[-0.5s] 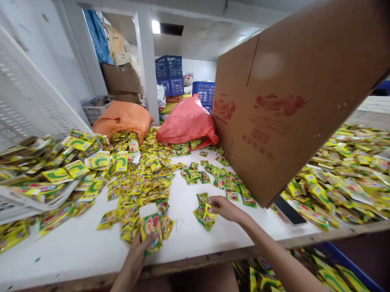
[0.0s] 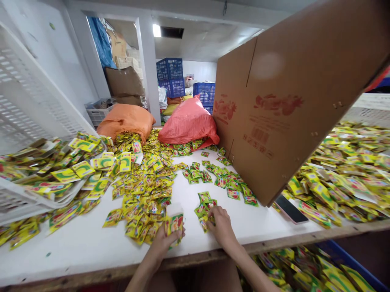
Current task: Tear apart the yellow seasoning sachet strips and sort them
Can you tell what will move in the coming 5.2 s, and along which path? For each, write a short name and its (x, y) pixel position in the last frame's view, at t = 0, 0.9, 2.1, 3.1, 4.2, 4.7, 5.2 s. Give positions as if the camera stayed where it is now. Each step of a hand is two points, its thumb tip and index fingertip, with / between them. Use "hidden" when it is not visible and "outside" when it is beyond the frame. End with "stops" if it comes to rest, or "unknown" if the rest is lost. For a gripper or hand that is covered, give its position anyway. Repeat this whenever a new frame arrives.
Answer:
yellow-green seasoning packet with white flap: (175, 226) (189, 232) (189, 232) (189, 237) (188, 241) hidden hidden
left hand: (183, 230)/(182, 225) (199, 235)/(198, 233) (199, 238)/(199, 235) (185, 225)/(185, 215) (187, 227)/(191, 223) (142, 173)/(139, 169) (137, 169)/(136, 166)
right hand: (210, 222)/(209, 216) (208, 214)/(211, 211) (195, 220)/(190, 221) (195, 219)/(193, 212) (191, 224)/(189, 223) unknown

